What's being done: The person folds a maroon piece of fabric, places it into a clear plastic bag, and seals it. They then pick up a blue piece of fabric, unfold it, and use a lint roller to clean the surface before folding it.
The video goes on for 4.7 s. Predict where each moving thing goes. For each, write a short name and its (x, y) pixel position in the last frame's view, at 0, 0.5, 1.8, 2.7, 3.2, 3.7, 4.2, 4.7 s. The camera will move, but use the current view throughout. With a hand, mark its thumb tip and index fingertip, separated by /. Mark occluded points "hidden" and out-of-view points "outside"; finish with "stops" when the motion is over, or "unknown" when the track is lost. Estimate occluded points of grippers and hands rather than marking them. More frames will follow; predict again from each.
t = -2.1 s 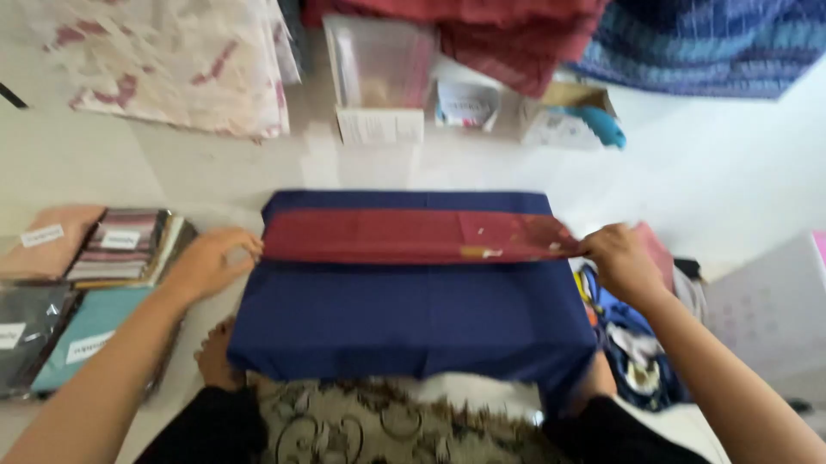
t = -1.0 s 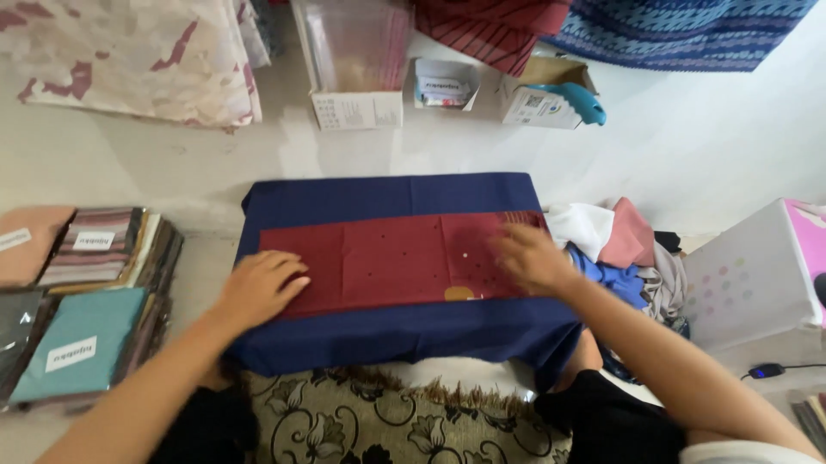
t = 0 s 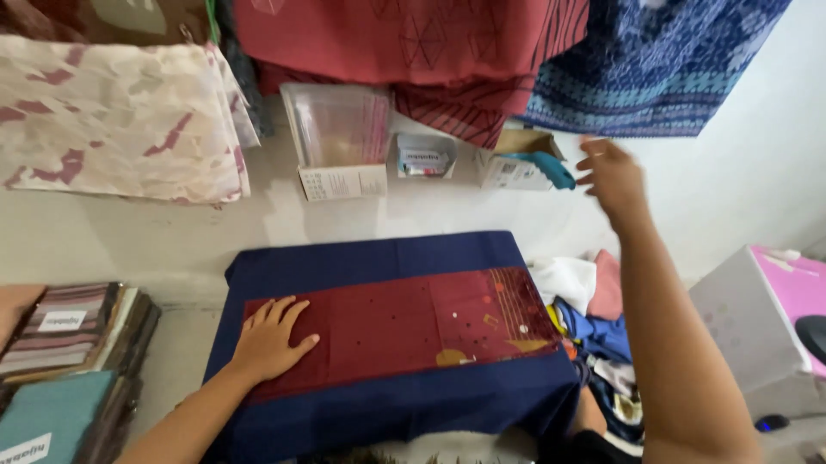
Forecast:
blue lint roller: (545, 166) (591, 107) (557, 316) (528, 295) (498, 307) (554, 330) (579, 156) (544, 169)
left hand: (316, 335)/(306, 303) (314, 331)/(304, 295) (307, 346)/(303, 315) (311, 352)/(304, 316) (314, 348)/(307, 316) (245, 321)/(231, 299) (242, 319)/(262, 307) (274, 344)/(231, 318)
right hand: (588, 147)/(583, 149) (610, 161)/(622, 129) (567, 313)/(574, 309) (537, 292)/(551, 286) (530, 308)/(525, 301) (571, 324)/(572, 324) (605, 177)/(585, 178) (566, 159)/(545, 163)

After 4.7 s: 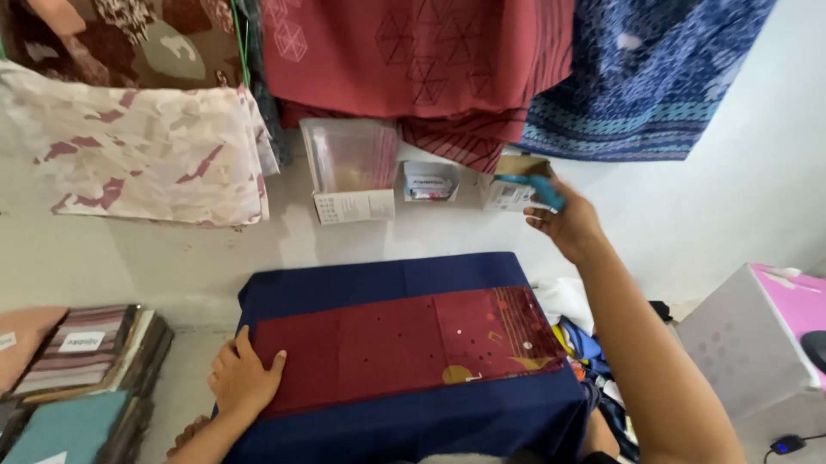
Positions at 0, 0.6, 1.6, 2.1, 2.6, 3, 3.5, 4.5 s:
maroon patterned fabric: (407, 345) (391, 344) (424, 336) (482, 337) (487, 320) (496, 327) (496, 327) (484, 329)
left hand: (281, 355)/(240, 330) (276, 349)/(238, 331) (383, 290)/(365, 242) (517, 316)/(499, 270) (548, 327)/(531, 291) (519, 289)/(508, 267) (437, 314)/(434, 288) (410, 303)/(404, 306)
right hand: (559, 179)/(540, 182) (407, 368)/(392, 304) (416, 384)/(394, 301) (570, 298)/(569, 289) (593, 338)/(585, 326) (589, 320)/(585, 314) (515, 347)/(513, 308) (424, 408)/(426, 384)

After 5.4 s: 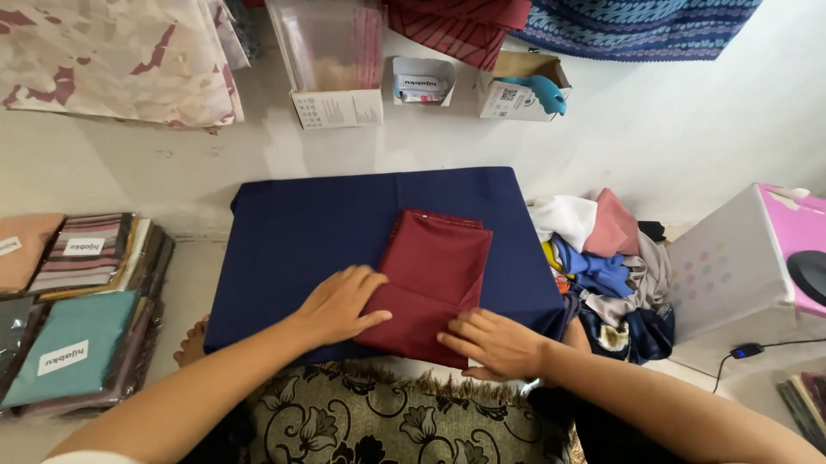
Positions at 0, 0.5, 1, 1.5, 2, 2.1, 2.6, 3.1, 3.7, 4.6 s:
maroon patterned fabric: (429, 286) (428, 285) (433, 261) (444, 244) (443, 243) (444, 243) (438, 248) (452, 217) (446, 269) (446, 234)
left hand: (387, 313)/(382, 279) (399, 305)/(411, 269) (383, 250)/(409, 251) (403, 225)/(394, 239) (405, 228)/(392, 233) (404, 229)/(391, 233) (417, 228)/(401, 218) (407, 223)/(423, 223) (411, 300)/(415, 285) (411, 211)/(402, 217)
right hand: (461, 370)/(440, 333) (453, 332)/(431, 319) (467, 286)/(459, 271) (471, 239)/(479, 240) (481, 235)/(488, 244) (479, 234)/(489, 240) (469, 249)/(484, 241) (502, 233)/(486, 215) (487, 297)/(483, 283) (483, 222)/(487, 234)

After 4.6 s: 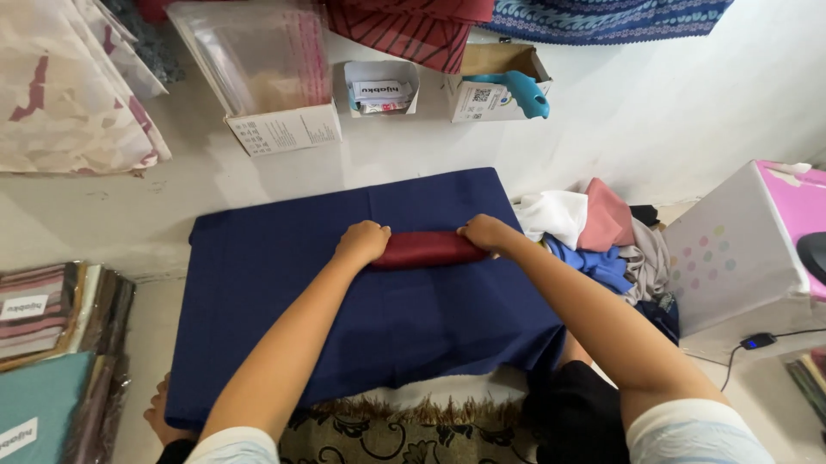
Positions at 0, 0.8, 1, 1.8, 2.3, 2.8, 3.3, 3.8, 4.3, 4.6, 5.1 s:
maroon patterned fabric: (426, 249) (428, 266) (427, 260) (427, 280) (427, 292) (431, 290) (430, 285) (436, 265) (437, 245) (429, 261) (425, 251)
left hand: (385, 230)/(376, 235) (389, 238)/(385, 254) (390, 220)/(387, 230) (375, 269)/(396, 260) (395, 303)/(397, 300) (392, 315)/(404, 293) (389, 287)/(397, 271) (403, 245)/(396, 228) (405, 262)/(389, 250) (402, 277)/(394, 275) (395, 236)/(387, 244)
right hand: (465, 231)/(471, 242) (464, 239)/(473, 247) (462, 224)/(471, 232) (465, 261)/(469, 263) (471, 299)/(465, 293) (493, 302)/(471, 288) (474, 280)/(465, 267) (455, 252)/(459, 221) (470, 253)/(481, 246) (463, 273)/(479, 277) (455, 229)/(467, 230)

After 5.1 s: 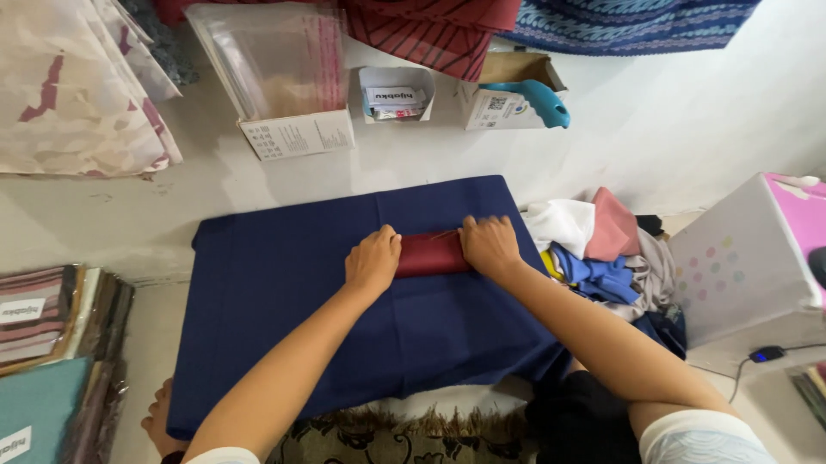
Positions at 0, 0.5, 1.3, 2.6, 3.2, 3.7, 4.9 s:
maroon patterned fabric: (430, 253) (415, 257) (467, 307) (514, 300) (512, 296) (514, 291) (473, 323)
clear plastic bag: hidden hidden hidden (285, 47) outside (306, 250) (346, 333)
left hand: (399, 238)/(392, 245) (403, 239)/(386, 248) (342, 188)/(347, 186) outside outside (365, 297)/(355, 290) (392, 330)/(389, 328)
right hand: (461, 231)/(472, 231) (420, 254)/(423, 231) (473, 314)/(443, 296) (513, 305)/(488, 285) (514, 300)/(490, 279) (515, 294)/(492, 279) (480, 325)/(449, 318)

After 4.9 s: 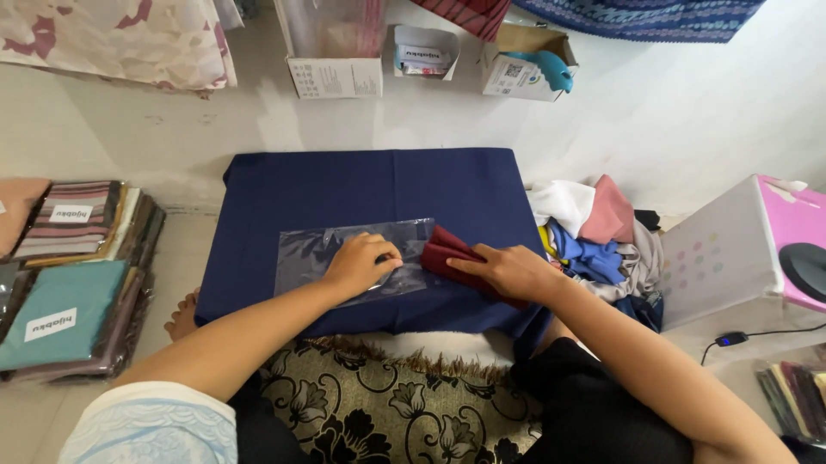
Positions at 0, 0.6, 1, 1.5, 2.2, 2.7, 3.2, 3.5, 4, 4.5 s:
maroon patterned fabric: (472, 267) (466, 262) (460, 265) (456, 264) (452, 244) (458, 249) (446, 261) (444, 261) (458, 246) (453, 262)
clear plastic bag: (355, 262) (354, 245) (364, 244) (371, 237) (385, 201) (383, 231) (381, 236) (382, 243) (387, 222) (391, 229)
left hand: (397, 265)/(394, 264) (405, 251)/(403, 247) (413, 258)/(411, 249) (417, 261)/(421, 243) (400, 218)/(388, 218) (405, 233)/(414, 258) (424, 262)/(408, 270) (424, 286)/(413, 275) (400, 247)/(399, 265) (395, 251)/(393, 265)
right hand: (479, 269)/(451, 260) (472, 272)/(445, 265) (460, 266)/(439, 246) (452, 261)/(436, 229) (456, 241)/(449, 210) (455, 250)/(439, 220) (448, 260)/(430, 221) (443, 259)/(429, 216) (455, 251)/(441, 211) (463, 250)/(460, 218)

